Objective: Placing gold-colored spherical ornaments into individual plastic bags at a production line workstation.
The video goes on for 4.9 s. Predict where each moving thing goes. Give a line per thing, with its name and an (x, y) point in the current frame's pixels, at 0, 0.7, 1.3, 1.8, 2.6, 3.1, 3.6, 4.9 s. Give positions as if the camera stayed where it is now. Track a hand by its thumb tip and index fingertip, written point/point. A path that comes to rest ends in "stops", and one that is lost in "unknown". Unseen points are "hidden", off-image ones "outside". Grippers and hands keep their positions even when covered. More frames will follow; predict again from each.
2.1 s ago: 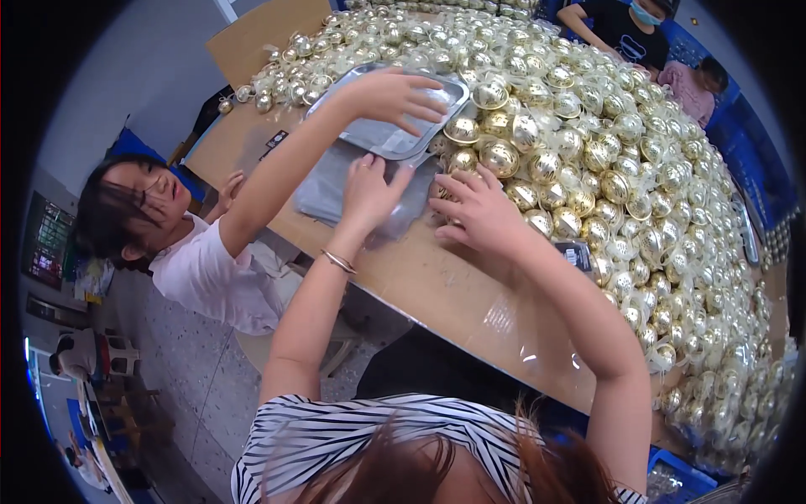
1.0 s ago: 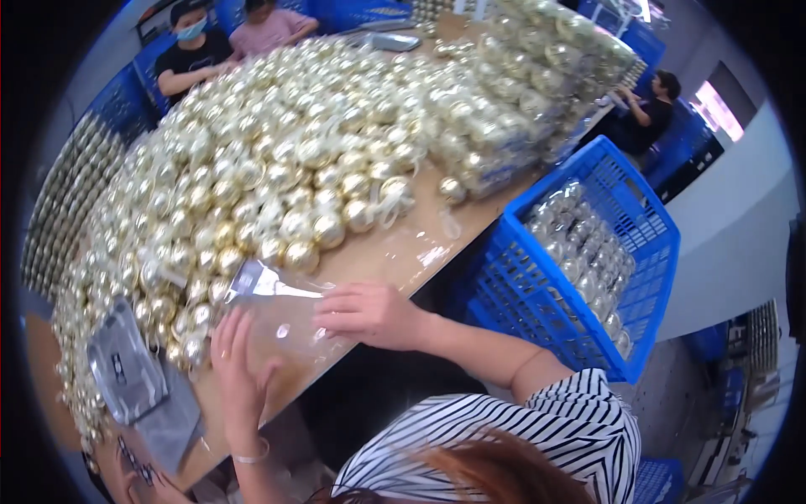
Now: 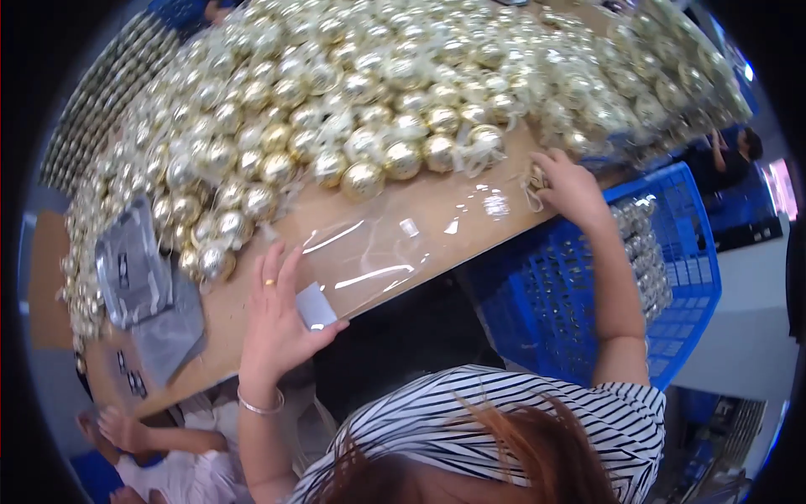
gold ball ornament: (539, 179) (307, 281) (270, 278) (278, 282) (263, 291) (268, 287) (272, 285) (256, 292)
gold ball ornament: (486, 142) (486, 142) (486, 142) (483, 161) (332, 297) (326, 300) (325, 296) (310, 314)
left hand: (336, 324)/(298, 249) (346, 320)/(295, 239) (299, 287)/(259, 242) (299, 287)/(267, 245) (297, 283)/(269, 245) (336, 298)/(269, 244) (333, 294)/(268, 241) (292, 272)/(270, 239)
right hand: (543, 192)/(534, 157) (335, 269)/(345, 254) (456, 177)/(454, 163) (473, 188)/(479, 148) (351, 310)/(326, 282) (395, 254)/(389, 239) (437, 207)/(453, 206) (310, 309)/(310, 289)

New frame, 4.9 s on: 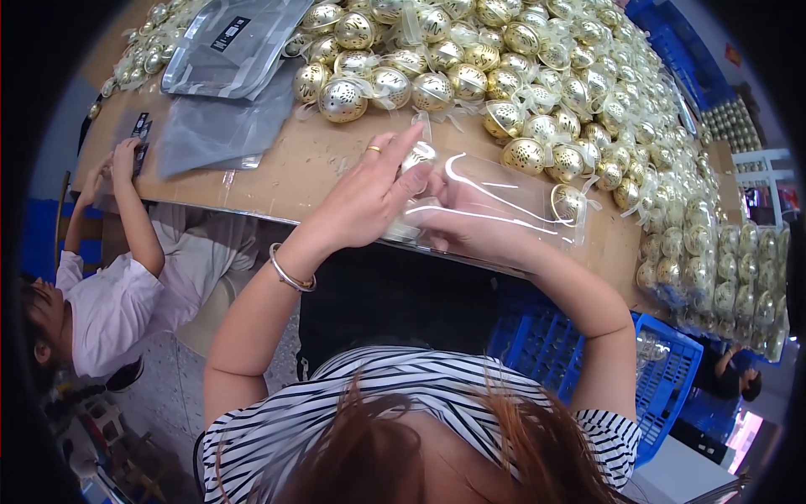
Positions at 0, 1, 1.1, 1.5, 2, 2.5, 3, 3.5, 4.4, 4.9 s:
clear plastic bag with label: (485, 212) (482, 219) (480, 220) (478, 220) (467, 233) (449, 210) (447, 215) (456, 217) (451, 206) (474, 213)
gold ball ornament: (417, 160) (415, 168) (414, 167) (414, 167) (422, 177) (390, 173) (397, 174) (401, 176) (397, 173) hidden
gold ball ornament: (403, 220) (396, 223) (393, 224) (392, 224) (396, 225) (377, 213) (386, 214) (389, 220) (388, 212) hidden
gold ball ornament: (524, 157) (524, 157) (524, 157) (524, 157) (524, 157) (524, 157) (519, 150) (535, 138) (435, 185) (445, 182)
left hand: (428, 172)/(415, 126) (407, 157)/(421, 137) (403, 152)/(419, 139) (405, 154)/(422, 142) (414, 162)/(428, 146) (405, 225)/(389, 143) (418, 225)/(407, 143) (419, 223)/(411, 146) (409, 228)/(411, 143) (426, 213)/(454, 197)
right hand: (410, 216)/(415, 198) (410, 251)/(414, 203) (407, 249)/(413, 201) (409, 251)/(387, 200) (411, 264)/(409, 209) (532, 228)/(526, 213) (504, 161)/(534, 136) (523, 157)/(539, 118) (450, 205)/(470, 170) (553, 168)/(582, 147)

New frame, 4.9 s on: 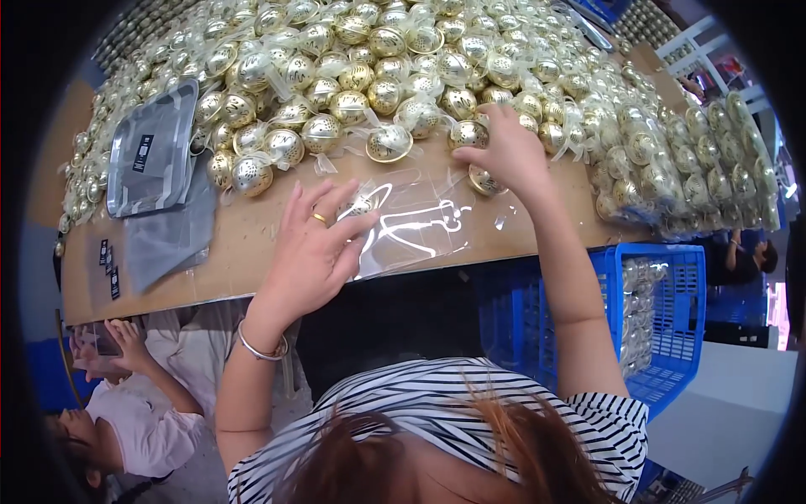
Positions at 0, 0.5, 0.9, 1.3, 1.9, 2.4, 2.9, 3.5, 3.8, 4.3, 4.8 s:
gold ball ornament: (469, 136) (515, 196) (385, 257) (370, 253) (367, 247) (366, 254) (373, 255) (372, 255) (371, 255) hidden hidden
gold ball ornament: hidden hidden hidden (252, 76) (264, 78) (527, 157) (456, 202) (435, 207) (407, 202) (399, 201) (395, 198)
gold ball ornament: hidden hidden hidden hidden hidden hidden hidden hidden hidden (274, 89) (501, 159)
left hand: (355, 244)/(374, 219) (356, 244)/(374, 217) (353, 250)/(370, 220) (387, 250)/(368, 187) (400, 251)/(388, 193) (387, 243)/(378, 188) (381, 248)/(378, 189) (382, 255)/(380, 196) (382, 253)/(389, 196) (395, 247)/(416, 210) (386, 248)/(408, 208)
right hand: (465, 149)/(486, 117) (511, 225)/(533, 178) (418, 275)/(387, 234) (420, 244)/(419, 225) (282, 99)/(265, 62) (521, 177)/(539, 117) (457, 235)/(460, 186) (451, 241)/(447, 190) (423, 231)/(436, 191) (286, 102)/(271, 66) (496, 178)/(490, 128)

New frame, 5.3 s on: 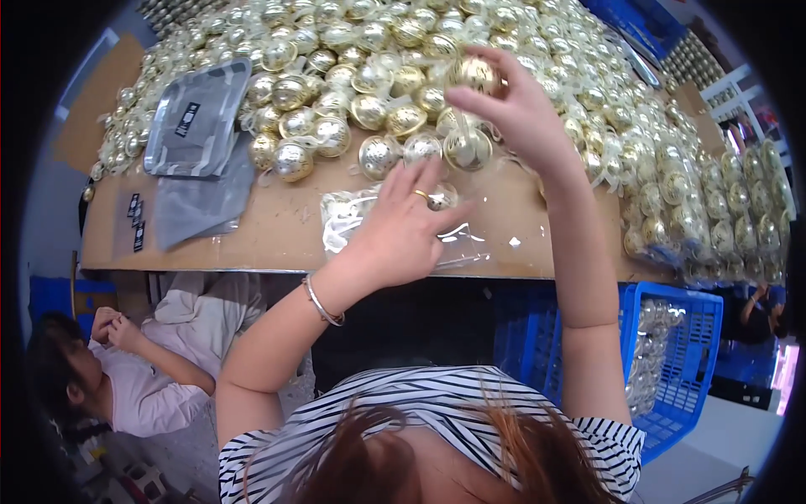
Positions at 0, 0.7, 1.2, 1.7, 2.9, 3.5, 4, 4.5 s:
clear plastic bag with label: (403, 229) (401, 228) (404, 228) (413, 232) (459, 250) (417, 223) (399, 212) (414, 212)
gold ball ornament: (440, 198) hidden hidden (441, 197) (426, 251) (387, 214) (367, 190) (374, 200)
gold ball ornament: (475, 78) (398, 51) (541, 136) (479, 234) (480, 240) (455, 230) (437, 201) (448, 208)
left hand: (432, 233)/(466, 203) (447, 243)/(477, 209) (435, 237)/(471, 208) (431, 234)/(463, 191) (443, 280)/(449, 191) (414, 252)/(403, 163) (386, 225)/(371, 146) (395, 233)/(374, 147)
right hand: (443, 91)/(462, 57) (388, 75)/(402, 31) (521, 148)/(537, 112) (487, 263)/(483, 210) (516, 281)/(522, 267) (467, 252)/(452, 219) (464, 208)/(460, 166) (482, 213)/(490, 195)

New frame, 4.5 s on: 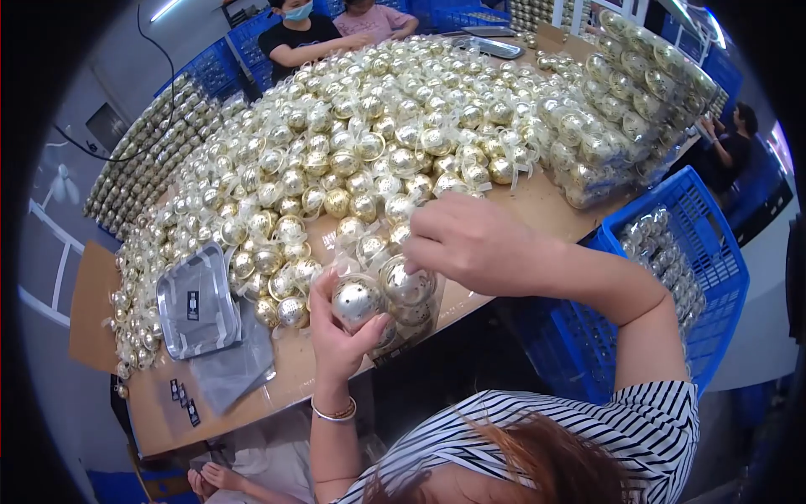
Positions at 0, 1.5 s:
gold ball ornament: (358, 302) (365, 322)
gold ball ornament: (408, 280) (399, 294)
left hand: (386, 317)/(341, 267) (373, 317)/(360, 300)
right hand: (427, 270)/(423, 256) (414, 298)/(398, 284)

